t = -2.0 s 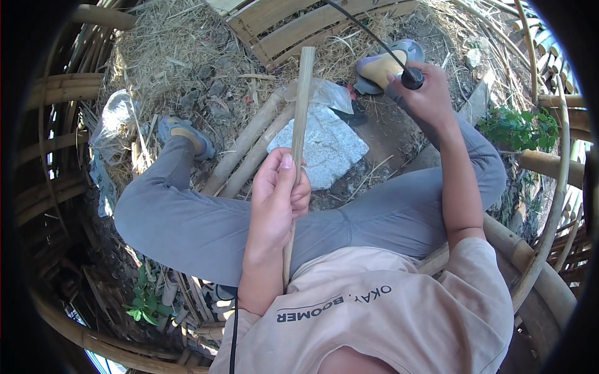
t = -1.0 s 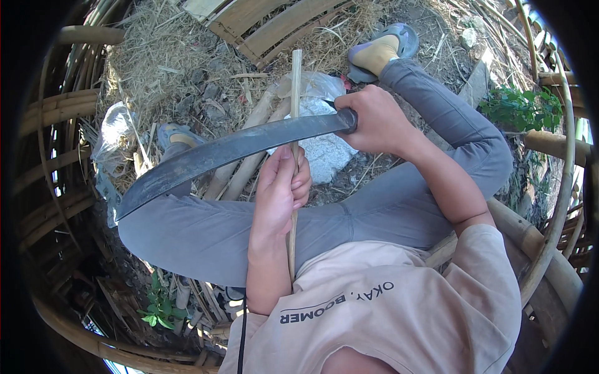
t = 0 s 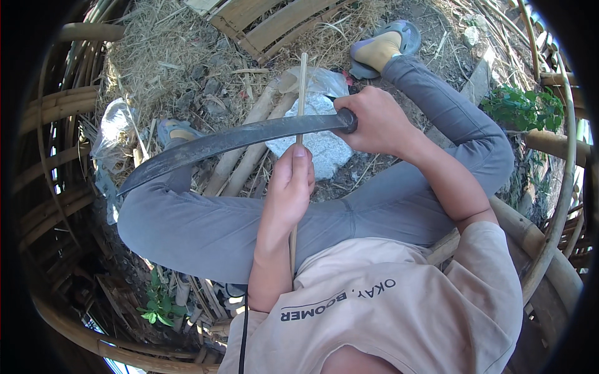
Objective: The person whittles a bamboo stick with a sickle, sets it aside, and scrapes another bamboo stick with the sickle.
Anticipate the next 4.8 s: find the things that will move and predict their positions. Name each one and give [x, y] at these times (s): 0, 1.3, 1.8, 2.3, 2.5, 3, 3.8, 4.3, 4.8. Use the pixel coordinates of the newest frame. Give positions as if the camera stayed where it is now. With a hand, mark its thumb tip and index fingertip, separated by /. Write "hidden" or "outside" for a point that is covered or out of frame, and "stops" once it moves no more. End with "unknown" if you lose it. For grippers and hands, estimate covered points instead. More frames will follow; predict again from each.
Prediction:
long curved sickle: [251, 134] [254, 129] [259, 149] [262, 155] [267, 140] [279, 79] [245, 95] [252, 143] [266, 134]
left hand: [300, 144]/[309, 167] [295, 141]/[305, 152] [301, 144]/[312, 155] [302, 148]/[311, 159] [302, 149]/[312, 161] [300, 147]/[313, 160] [289, 143]/[303, 152] [296, 149]/[309, 156] [298, 150]/[310, 159]
right hand: [336, 130]/[343, 120] [330, 129]/[347, 121] [348, 132]/[343, 116] [343, 125]/[344, 111] [347, 117]/[349, 102] [361, 76]/[361, 62] [329, 110]/[344, 109] [339, 131]/[339, 117] [347, 109]/[349, 94]

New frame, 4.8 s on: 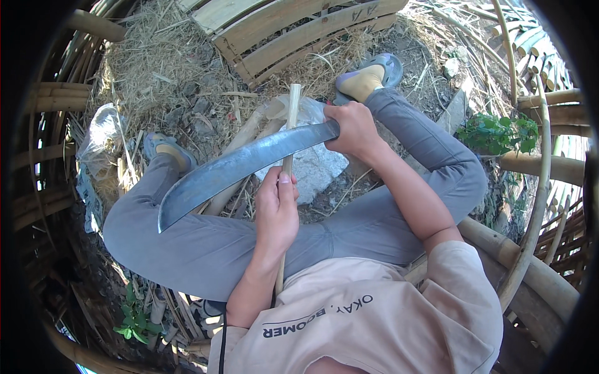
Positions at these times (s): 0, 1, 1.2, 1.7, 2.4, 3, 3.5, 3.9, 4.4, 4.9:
long curved sickle: [253, 157] [379, 31] [277, 68] [232, 160] [243, 181] [335, 48] [234, 175] [240, 181] [248, 183] [370, 48]
thin bamboo stick: [285, 187] [287, 188] [287, 188] [288, 189] [290, 190] [291, 186] [284, 187] [284, 187] [286, 189] [301, 188]
right hand: [330, 138]/[333, 124] [379, 79]/[389, 84] [329, 117]/[344, 120] [315, 159]/[324, 154] [327, 151]/[328, 137] [346, 104]/[362, 109] [328, 161]/[332, 152] [327, 157]/[330, 143] [330, 150]/[334, 136] [383, 89]/[386, 82]

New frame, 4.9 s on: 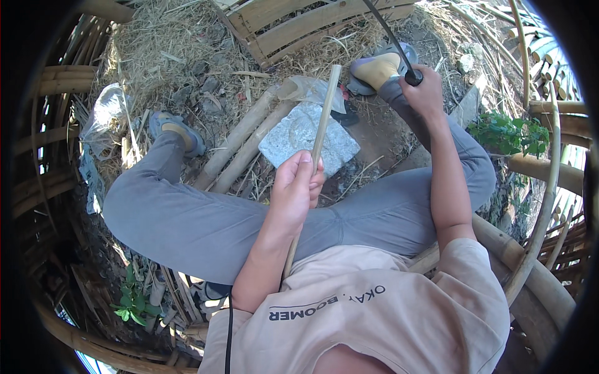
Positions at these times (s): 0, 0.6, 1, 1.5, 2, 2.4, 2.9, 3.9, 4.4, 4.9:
long curved sickle: [388, 33] [243, 136] [243, 159] [348, 37] [237, 149] [251, 151] [403, 24] [256, 133] [397, 27] [238, 138]
thin bamboo stick: [314, 168] [297, 168] [296, 168] [306, 167] [298, 166] [296, 165] [310, 171] [300, 168] [307, 164] [300, 169]
left hand: [314, 151]/[326, 167] [293, 146]/[307, 157] [293, 148]/[306, 160] [301, 148]/[317, 160] [293, 149]/[307, 162] [292, 147]/[304, 161] [306, 153]/[322, 166] [298, 153]/[310, 164] [302, 149]/[317, 162] [296, 149]/[311, 159]
right hand: [400, 74]/[404, 68] [327, 142]/[337, 136] [333, 140]/[335, 126] [374, 84]/[382, 84] [333, 146]/[339, 138] [341, 136]/[344, 122] [410, 68]/[412, 66] [347, 122]/[348, 109] [387, 76]/[393, 76] [326, 143]/[337, 139]

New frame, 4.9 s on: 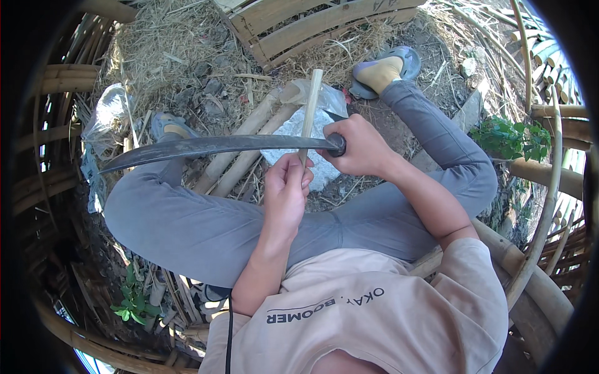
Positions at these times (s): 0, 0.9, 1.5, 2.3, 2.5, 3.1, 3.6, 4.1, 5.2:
long curved sickle: [239, 143] [322, 36] [246, 131] [361, 35] [394, 33] [241, 184] [365, 36] [244, 99] [267, 126]
thin bamboo stick: [300, 175] [311, 176] [299, 172] [319, 176] [313, 174] [301, 176] [323, 178] [293, 171] [303, 173]
left hand: [297, 155]/[311, 165] [300, 163]/[314, 175] [296, 154]/[306, 172] [303, 163]/[314, 180] [310, 159]/[322, 176] [299, 161]/[309, 169] [316, 164]/[330, 174] [285, 155]/[300, 164] [303, 160]/[311, 165]
right hand: [326, 149]/[337, 146] [373, 87]/[375, 78] [337, 134]/[350, 131] [388, 80]/[394, 72] [402, 76]/[410, 75] [337, 156]/[338, 145] [385, 85]/[390, 78] [328, 136]/[342, 132] [352, 116]/[356, 103]

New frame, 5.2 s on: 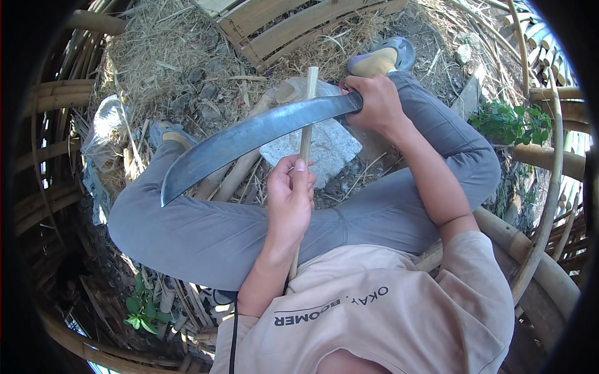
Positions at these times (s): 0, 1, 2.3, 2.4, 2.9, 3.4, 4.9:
long curved sickle: [264, 127] [427, 22] [258, 132] [242, 148] [256, 132] [253, 142] [237, 128]
left hand: [302, 159]/[311, 163] [307, 159]/[316, 168] [296, 159]/[307, 162] [298, 158]/[309, 162] [294, 158]/[305, 163] [289, 157]/[300, 163] [300, 163]/[307, 167]
right hand: [350, 111]/[352, 98] [409, 53]/[416, 58] [347, 127]/[345, 115] [337, 142]/[334, 131] [347, 125]/[346, 112] [344, 128]/[340, 114] [327, 145]/[336, 141]

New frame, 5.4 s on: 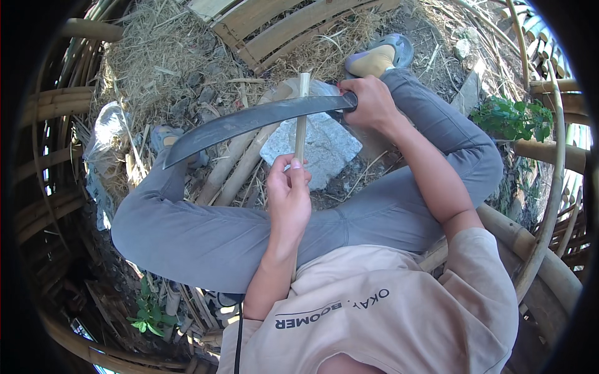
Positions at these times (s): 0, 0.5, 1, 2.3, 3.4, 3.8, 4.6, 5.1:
long curved sickle: [264, 115] [261, 112] [360, 34] [280, 83] [225, 158] [242, 173] [236, 185] [308, 30]
thin bamboo stick: [298, 176] [295, 176] [294, 177] [294, 173] [281, 177] [287, 187] [286, 182] [310, 181]
left hand: [296, 160]/[302, 162] [298, 161]/[307, 168] [295, 159]/[305, 168] [296, 165]/[301, 163] [278, 162]/[289, 166] [289, 178]/[300, 180] [283, 172]/[295, 183] [299, 173]/[314, 187]
right hand: [347, 110]/[347, 99] [349, 97]/[349, 83] [362, 73]/[370, 72] [365, 88]/[363, 68] [317, 151]/[323, 143] [343, 165]/[338, 150] [328, 157]/[328, 142] [367, 85]/[369, 73]

